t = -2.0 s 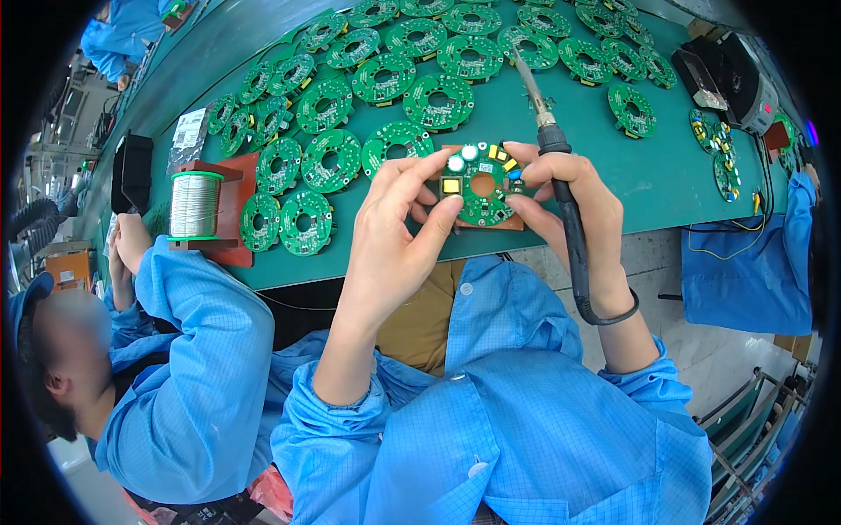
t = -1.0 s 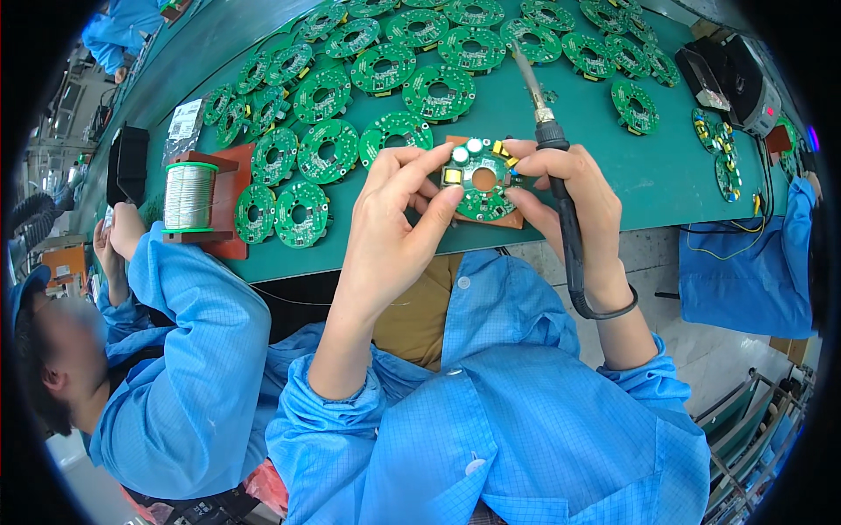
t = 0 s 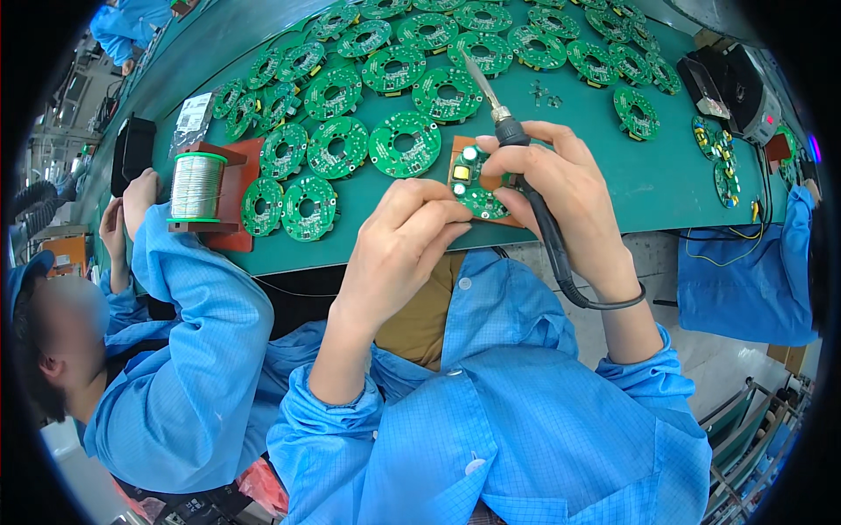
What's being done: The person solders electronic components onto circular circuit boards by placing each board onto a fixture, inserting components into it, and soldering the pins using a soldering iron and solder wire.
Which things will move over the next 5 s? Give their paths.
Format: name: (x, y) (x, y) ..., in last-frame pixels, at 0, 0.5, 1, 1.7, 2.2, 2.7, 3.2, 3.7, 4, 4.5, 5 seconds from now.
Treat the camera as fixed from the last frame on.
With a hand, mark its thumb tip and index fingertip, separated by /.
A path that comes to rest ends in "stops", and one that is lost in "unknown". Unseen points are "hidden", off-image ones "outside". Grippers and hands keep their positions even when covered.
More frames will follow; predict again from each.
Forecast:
black-handled soldering iron: (522, 157) (563, 134) (560, 132) (627, 173) (594, 223) stops
strand of solder wire: (292, 293) (292, 293) (292, 293) (311, 298) (314, 279) (317, 274) (323, 271) stops
left hand: (459, 229)/(461, 214) (481, 217)/(469, 181) (497, 197)/(487, 166) (433, 282)/(431, 272) (427, 222)/(423, 227) (442, 208)/(435, 211) (446, 209)/(439, 212) (446, 210)/(441, 214) stops
right hand: (508, 191)/(499, 168) (529, 161)/(529, 137) (520, 137)/(532, 119) (616, 192)/(617, 156) (589, 221)/(572, 210) (586, 217)/(565, 208) (587, 215)/(566, 212) (586, 222)/(566, 215) stops

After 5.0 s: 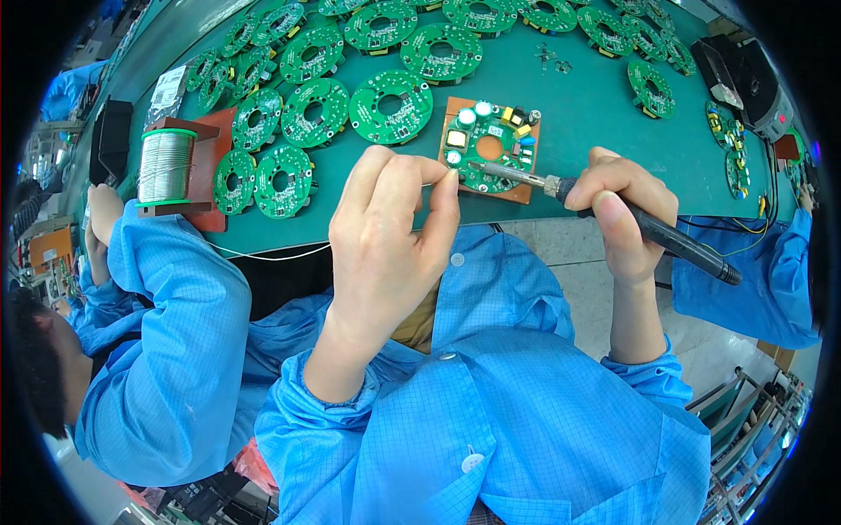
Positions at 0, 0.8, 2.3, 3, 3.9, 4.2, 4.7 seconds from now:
black-handled soldering iron: (601, 203) hidden (574, 107) (572, 127) (643, 140) (734, 149) (712, 134)
round green circuit board: (489, 148) (489, 148) (489, 148) (486, 146) (530, 149) (680, 106) (699, 113)
strand of solder wire: (300, 255) (290, 261) (277, 281) stops
left hand: (440, 182)/(435, 185) (433, 182)/(428, 186) (449, 196)/(449, 184) (461, 196)/(434, 142) (476, 213)/(455, 135) (424, 211)/(410, 151) (418, 211)/(418, 168)

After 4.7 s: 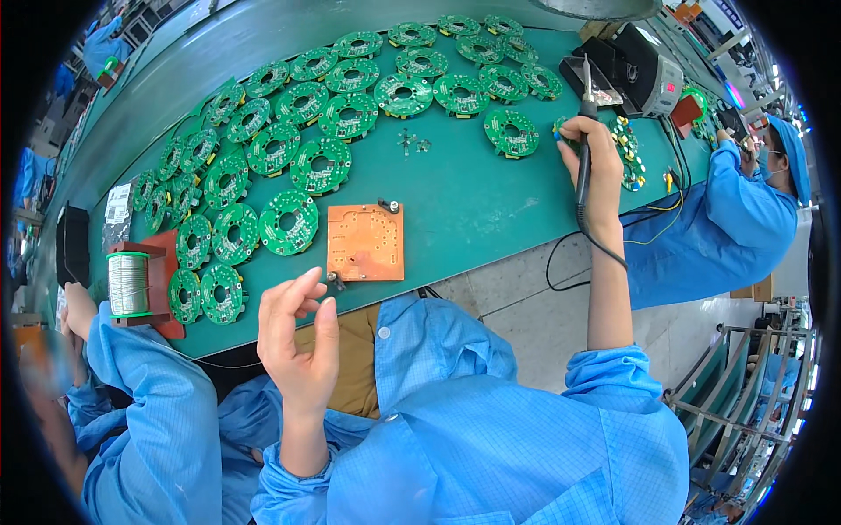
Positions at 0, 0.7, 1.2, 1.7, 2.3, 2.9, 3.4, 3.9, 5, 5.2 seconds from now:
black-handled soldering iron: (586, 144) (545, 191) (492, 222) (493, 223) (490, 223) (491, 221) (499, 215) (639, 158) (575, 190) (535, 203)
round green circuit board: (565, 131) (423, 272) (393, 278) (394, 275) (395, 274) (402, 273) (413, 261) (594, 117) (542, 117) (542, 117)
round green circuit board: (594, 130) (594, 130) (594, 130) (594, 130) (594, 130) (594, 130) (594, 130) hidden (542, 176) (495, 189)
left hand: (325, 303)/(314, 271) (409, 286)/(403, 263) (384, 285)/(364, 296) (386, 282)/(357, 296) (383, 283)/(355, 294) (385, 284)/(365, 295) (376, 276)/(368, 277) (301, 291)/(290, 297) (416, 139)/(414, 133) (413, 142)/(408, 132)
right hand: (567, 140)/(573, 126) (480, 281)/(536, 216) (435, 334)/(470, 245) (431, 334)/(470, 243) (429, 332)/(467, 246) (435, 329)/(468, 240) (442, 314)/(475, 228) (585, 139)/(622, 118) (540, 202)/(560, 191) (500, 220)/(517, 209)

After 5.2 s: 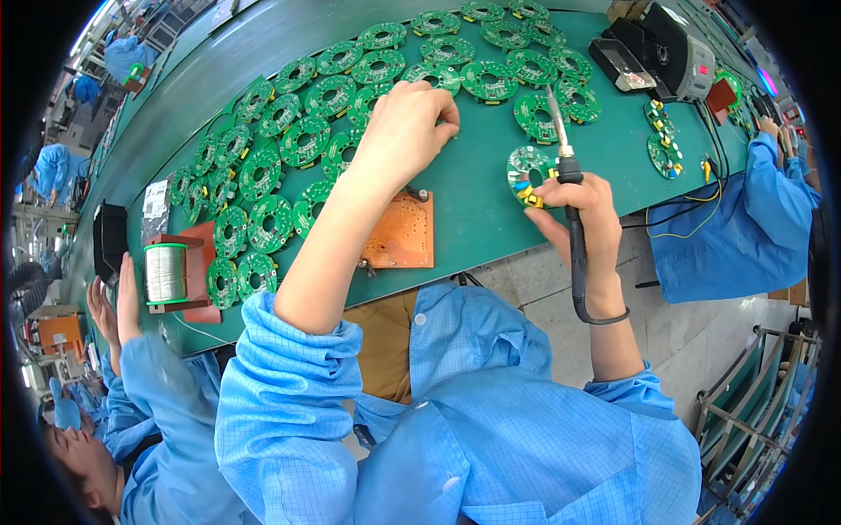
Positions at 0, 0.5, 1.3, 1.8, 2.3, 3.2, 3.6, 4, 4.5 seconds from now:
black-handled soldering iron: (572, 190) (520, 194) (525, 192) (461, 238) (479, 179) (463, 183) (461, 185) (462, 198) (469, 201)
round green circuit board: (532, 176) (471, 191) (477, 190) (380, 254) (366, 223) (387, 227) (388, 229) (386, 229) (393, 229)
left hand: (448, 129)/(444, 119) (371, 243)/(380, 228) (375, 266)/(379, 241) (369, 182)/(396, 185) (334, 213)/(343, 186) (379, 246)/(354, 204) (383, 253)/(360, 202) (380, 251)/(361, 207) (384, 245)/(370, 208)
right hand: (537, 207)/(553, 196) (488, 221)/(500, 208) (490, 221)/(504, 204) (438, 282)/(462, 276) (427, 231)/(452, 182) (437, 213)/(437, 190) (433, 217)/(434, 192) (432, 232)/(432, 208) (440, 239)/(438, 216)

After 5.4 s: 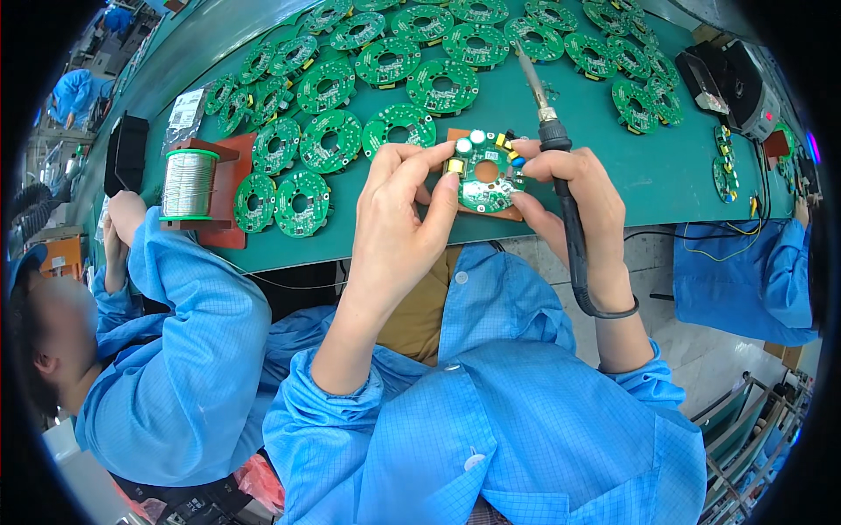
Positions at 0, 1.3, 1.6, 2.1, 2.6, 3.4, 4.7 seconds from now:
black-handled soldering iron: (559, 157) (559, 129) (548, 125) (732, 142) (728, 135) (592, 208) (586, 203)
strand of solder wire: (286, 285) (286, 285) (286, 285) (286, 285) (302, 292) (310, 264) (315, 261)
left hand: (451, 181)/(452, 150) (471, 214)/(460, 187) (497, 213)/(484, 160) (466, 312)/(471, 286) (426, 286)/(419, 281) (437, 196)/(426, 199) (444, 200)/(437, 200)
right hand: (523, 196)/(533, 168) (518, 158)/(524, 124) (511, 130)/(523, 108) (714, 112)/(720, 91) (715, 123)/(720, 103) (594, 202)/(573, 189) (585, 196)/(563, 188)

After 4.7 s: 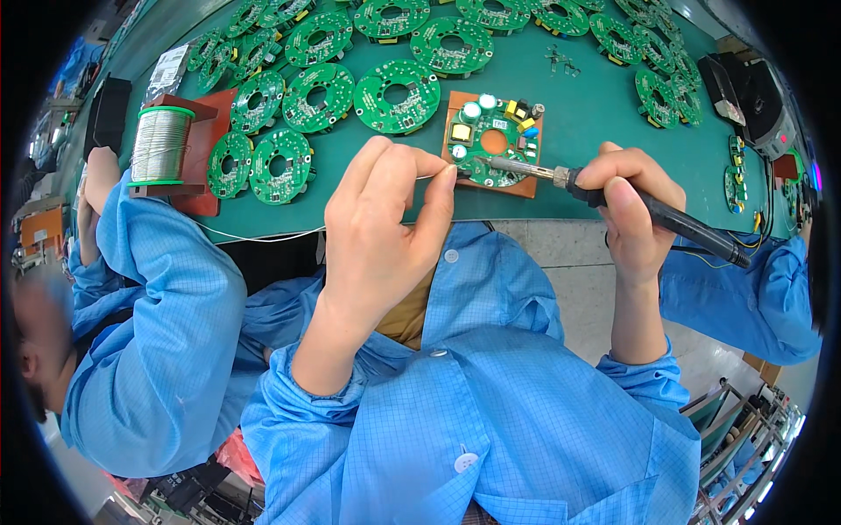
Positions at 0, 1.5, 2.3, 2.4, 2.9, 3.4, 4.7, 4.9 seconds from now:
black-handled soldering iron: (607, 194) (643, 185) (594, 116) (583, 126) (663, 146) (659, 169) (653, 160) (649, 162)
round green circuit board: (494, 142) (494, 142) (494, 142) (494, 142) (518, 138) (511, 168) (576, 150) (572, 150)
strand of solder wire: (289, 238) (271, 265) stops
left hand: (445, 172)/(439, 171) (430, 227)/(416, 220) (469, 200)/(439, 135) (471, 199)/(444, 131) (471, 202)/(442, 109) (466, 210)/(447, 154) (427, 268)/(428, 250) (386, 256)/(380, 245)
right hand: (607, 186)/(582, 174) (651, 193)/(628, 162) (537, 140)/(560, 105) (530, 151)/(552, 116) (550, 166)/(628, 130) (538, 210)/(621, 174) (577, 198)/(633, 154) (598, 194)/(630, 150)

